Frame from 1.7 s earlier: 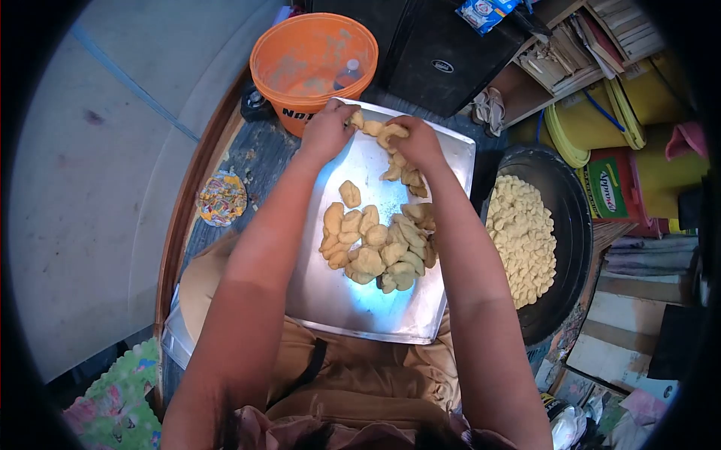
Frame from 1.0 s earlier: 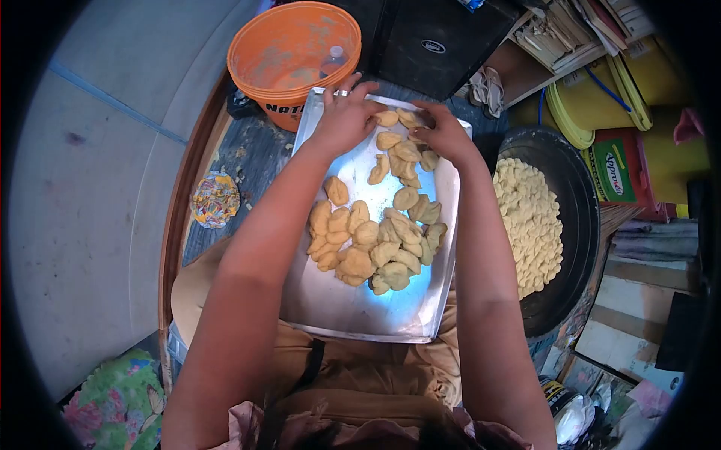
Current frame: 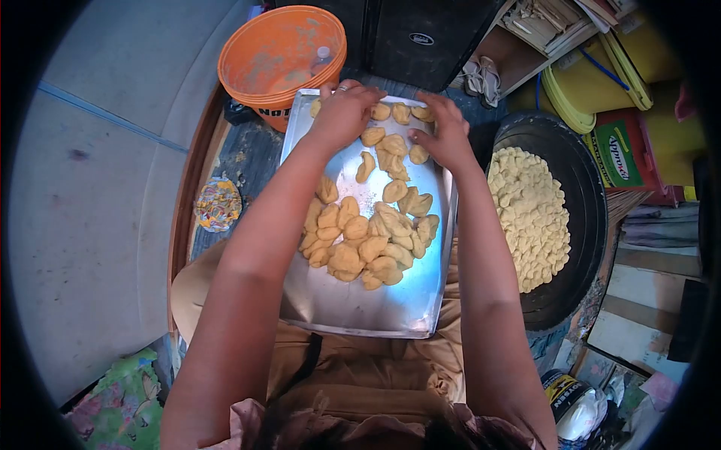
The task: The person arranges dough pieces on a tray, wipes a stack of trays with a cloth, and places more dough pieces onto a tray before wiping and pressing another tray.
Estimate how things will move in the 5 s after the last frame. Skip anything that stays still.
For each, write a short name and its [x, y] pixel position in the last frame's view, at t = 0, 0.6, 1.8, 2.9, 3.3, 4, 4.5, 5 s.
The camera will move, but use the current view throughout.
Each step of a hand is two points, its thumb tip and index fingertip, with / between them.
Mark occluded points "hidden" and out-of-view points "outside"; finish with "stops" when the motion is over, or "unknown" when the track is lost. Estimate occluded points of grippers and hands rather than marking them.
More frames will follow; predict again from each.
left hand: [370, 112]/[380, 97] [327, 135]/[325, 118] [376, 146]/[387, 130] [400, 156]/[409, 149] [410, 191]/[418, 186] [344, 110]/[355, 104] [366, 135]/[368, 121] [391, 174]/[394, 162]
right hand: [414, 129]/[419, 101] [387, 127]/[390, 107] [414, 151]/[415, 144] [425, 133]/[427, 125] [422, 126]/[418, 107] [414, 116]/[400, 101] [413, 137]/[405, 126] [426, 149]/[433, 128]

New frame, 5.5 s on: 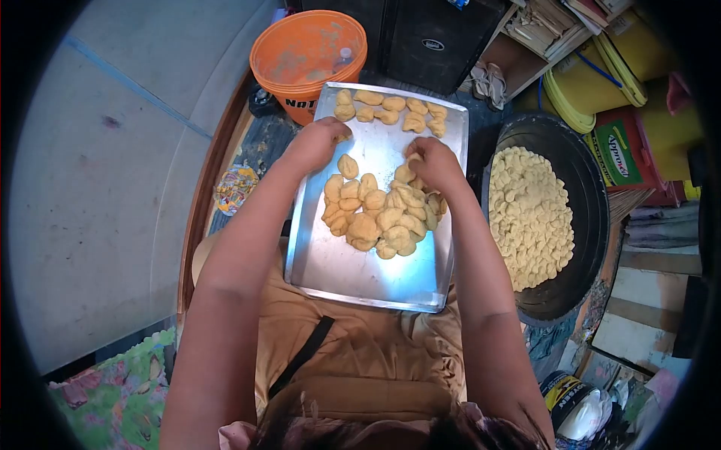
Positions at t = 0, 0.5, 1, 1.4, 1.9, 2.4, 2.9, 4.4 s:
dough piece: hidden hidden hidden [420, 178] [430, 148] [459, 155] [431, 149] [431, 149]
dough piece: hidden hidden hidden hidden hidden hidden [355, 195] [333, 148]
left hand: [339, 140]/[348, 130] [349, 139]/[353, 125] [359, 135]/[361, 125] [376, 146]/[388, 130] [412, 151]/[422, 136] [425, 154]/[433, 143] [353, 198]/[357, 184] [379, 169]/[386, 153]
right hand: [409, 165]/[410, 148] [386, 160]/[387, 144] [354, 171]/[356, 158] [428, 168]/[422, 150] [437, 154]/[439, 144] [465, 162]/[465, 151] [433, 191]/[424, 182] [412, 184]/[418, 170]

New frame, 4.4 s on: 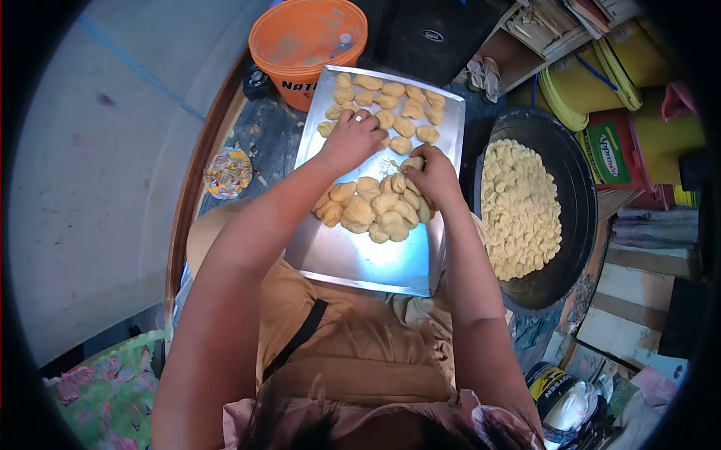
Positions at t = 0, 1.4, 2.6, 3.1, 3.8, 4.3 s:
dough piece: [412, 164] [429, 157] stops
dough piece: hidden hidden [360, 181] [405, 190] [425, 176] [425, 176]
dough piece: hidden [324, 152] [313, 143] [328, 150] stops
dough piece: hidden hidden hidden hidden [323, 198] [321, 175]
left hand: [377, 151]/[384, 136] [324, 160]/[320, 147] [347, 160]/[355, 150] [373, 171]/[380, 163] [328, 201]/[330, 186] [318, 179]/[317, 164]
right hand: [409, 167]/[415, 155] [384, 158]/[386, 146] [352, 198]/[350, 186] [403, 197]/[402, 183] [414, 234]/[415, 223] [355, 190]/[355, 172]

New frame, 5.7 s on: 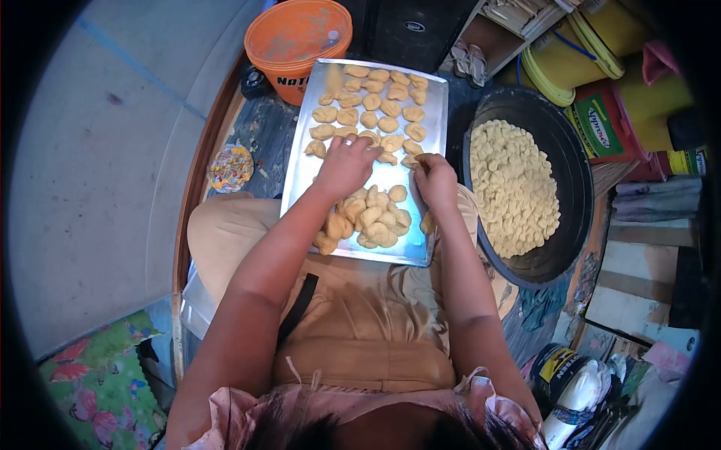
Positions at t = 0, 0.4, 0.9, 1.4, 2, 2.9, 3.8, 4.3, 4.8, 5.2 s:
left hand: [368, 167]/[380, 155] [362, 172]/[372, 161] [307, 176]/[309, 165] [313, 181]/[313, 170] [356, 182]/[361, 170] [358, 200]/[358, 192] [316, 198]/[312, 182] [335, 203]/[337, 189] [352, 202]/[357, 191] [370, 226]/[371, 218]
right hand: [416, 168]/[418, 161] [405, 185]/[410, 178] [335, 178]/[339, 168] [363, 180]/[359, 165] [375, 189]/[374, 181] [414, 184]/[414, 176] [338, 201]/[332, 185] [365, 195]/[367, 184] [385, 223]/[389, 211] [390, 204]/[386, 196]

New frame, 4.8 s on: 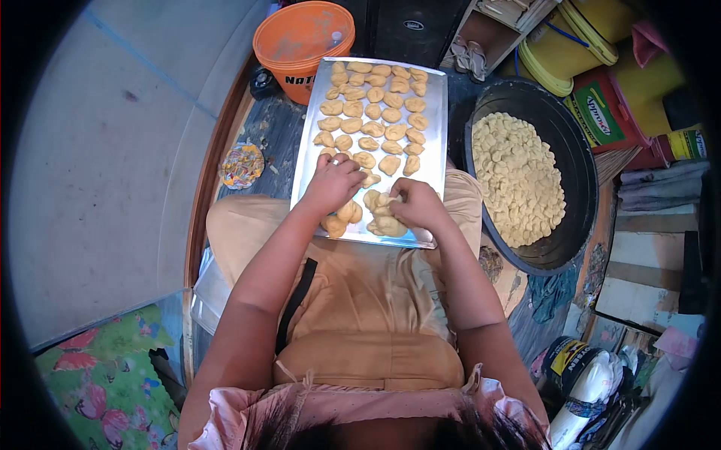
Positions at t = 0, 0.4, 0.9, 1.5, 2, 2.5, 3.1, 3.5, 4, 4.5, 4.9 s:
left hand: [359, 186]/[363, 176] [377, 208]/[378, 201] [387, 193]/[397, 182] [354, 220]/[362, 204] [321, 198]/[317, 188] [325, 199]/[321, 192] [340, 207]/[342, 193] [337, 203]/[343, 192] [363, 210]/[370, 194] [378, 231]/[385, 217] [397, 247]/[397, 227]
right hand: [391, 204]/[395, 194] [395, 187]/[391, 180] [433, 206]/[432, 190] [419, 181]/[413, 168] [375, 199]/[378, 186] [353, 203]/[346, 185] [358, 204]/[353, 187] [423, 183]/[415, 176] [399, 217]/[398, 204] [397, 205]/[405, 198] [413, 219]/[423, 212]

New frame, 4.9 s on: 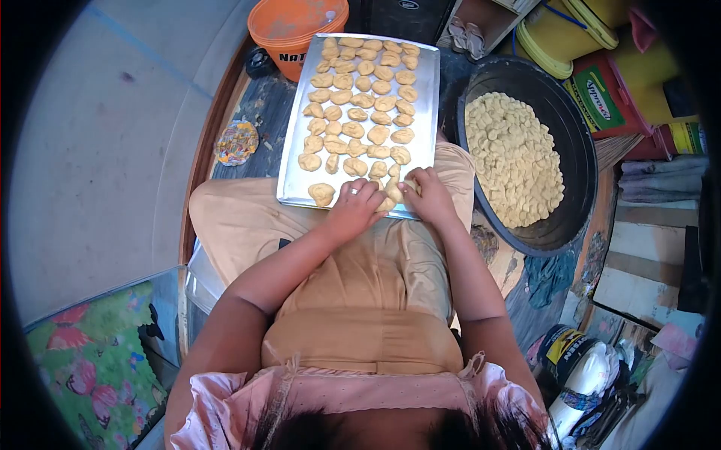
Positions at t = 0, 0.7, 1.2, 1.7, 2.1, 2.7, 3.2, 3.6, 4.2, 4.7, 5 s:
left hand: [384, 216]/[384, 195] [378, 220]/[377, 201] [330, 201]/[324, 179] [306, 201]/[307, 183] [303, 207]/[310, 188] [314, 216]/[328, 187] [318, 220]/[335, 193] [306, 219]/[316, 189] [333, 225]/[355, 194] [345, 217]/[357, 195] [353, 219]/[371, 196]
right hand: [400, 187]/[412, 181] [419, 189]/[418, 173] [402, 205]/[404, 186] [384, 194]/[386, 183] [335, 183]/[335, 170] [332, 172]/[342, 161] [356, 197]/[365, 185] [356, 195]/[369, 182] [369, 201]/[365, 178] [389, 200]/[388, 183] [403, 202]/[402, 188]

